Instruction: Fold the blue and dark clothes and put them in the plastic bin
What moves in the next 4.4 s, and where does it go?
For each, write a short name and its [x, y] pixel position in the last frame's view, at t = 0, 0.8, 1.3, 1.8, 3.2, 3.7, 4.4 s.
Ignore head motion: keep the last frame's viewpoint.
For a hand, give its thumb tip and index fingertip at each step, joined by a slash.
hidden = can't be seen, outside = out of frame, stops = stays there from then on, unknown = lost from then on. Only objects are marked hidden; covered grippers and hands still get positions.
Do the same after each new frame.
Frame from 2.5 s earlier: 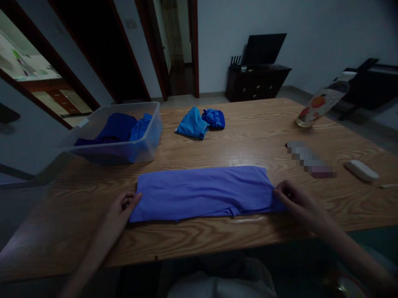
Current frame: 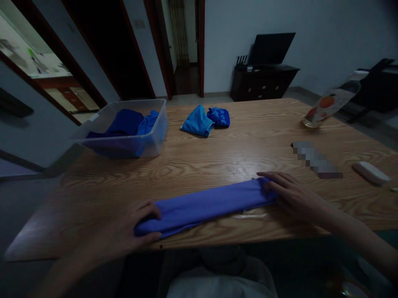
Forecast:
purple garment: [208, 204] [235, 173] [192, 204] [189, 205] [207, 201] [210, 203] [197, 206]
left hand: [155, 226]/[157, 219] [192, 192]/[198, 181] [176, 193]/[184, 192] unknown
right hand: [277, 193]/[260, 185] [279, 146]/[279, 141] [189, 171]/[181, 159] [181, 252]/[178, 202] [225, 175]/[222, 168] [216, 166]/[214, 161] [205, 219]/[190, 208]

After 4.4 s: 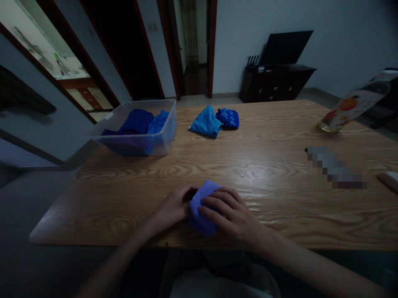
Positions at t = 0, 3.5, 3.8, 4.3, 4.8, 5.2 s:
purple garment: [204, 207] [149, 144] stops
light blue shirt with white print: [206, 123] [202, 119] [202, 119] [203, 152] [212, 191] [210, 183]
left hand: [198, 202]/[202, 191] [150, 141]/[155, 138] [152, 143]/[155, 141] [163, 125]/[167, 121] unknown
right hand: [212, 221]/[197, 209] [201, 134]/[200, 126] [202, 130]/[203, 126] [212, 166]/[208, 163] [225, 175]/[221, 158] [210, 160]/[206, 154]

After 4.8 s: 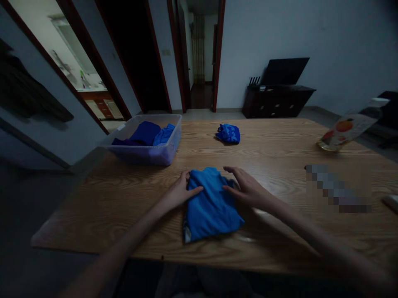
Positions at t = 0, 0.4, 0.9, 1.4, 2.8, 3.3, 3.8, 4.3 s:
light blue shirt with white print: [210, 204] [209, 195] [211, 184] [203, 193] [216, 192] [217, 196] stops
right hand: [224, 189]/[221, 171] [210, 173]/[206, 167] [209, 157]/[214, 154] [225, 171]/[213, 165] [273, 195]/[260, 182] [282, 205]/[263, 196] [239, 194]/[231, 177] [259, 197]/[254, 176]

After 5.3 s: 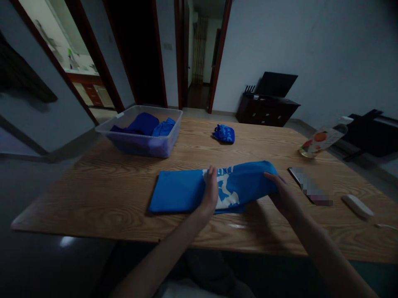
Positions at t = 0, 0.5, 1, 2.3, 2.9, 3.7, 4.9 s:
light blue shirt with white print: [215, 189] [215, 183] [190, 187] [189, 186] [204, 201] [205, 200] [212, 188]
left hand: [216, 172]/[215, 166] [199, 170]/[207, 160] [163, 165]/[177, 170] [170, 179]/[167, 158] [182, 177]/[189, 170] [202, 243]/[207, 201] [215, 207]/[213, 174]
right hand: [263, 173]/[260, 174] [245, 177]/[247, 165] [162, 176]/[165, 175] [204, 169]/[203, 167] [229, 195]/[221, 183] [228, 219]/[219, 211] [220, 185]/[215, 176]

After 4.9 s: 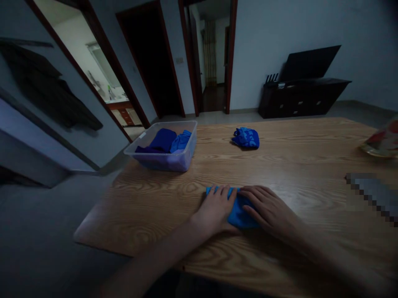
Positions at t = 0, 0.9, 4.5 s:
light blue shirt with white print: [236, 208] [174, 127] [185, 136]
left hand: [243, 231]/[236, 190] [174, 131]/[176, 125] unknown
right hand: [246, 205]/[239, 193] [268, 192]/[259, 188] [242, 148]/[238, 146]

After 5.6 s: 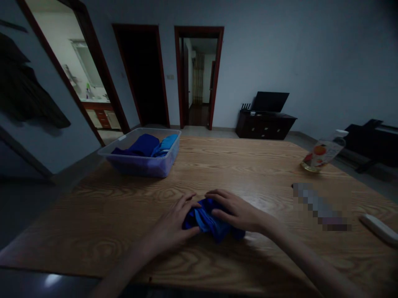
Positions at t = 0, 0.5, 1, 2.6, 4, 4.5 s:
dark blue shirt with white lettering: [211, 219] [208, 216] [219, 217] [201, 225] [222, 234] [226, 231]
left hand: [197, 229]/[201, 204] [202, 200]/[202, 204] [208, 206]/[209, 204] [147, 205]/[145, 200] unknown
right hand: [213, 219]/[204, 199] [222, 224]/[212, 207] [226, 187]/[220, 192] [253, 211]/[248, 209] [247, 210]/[247, 213] [252, 188]/[250, 190]

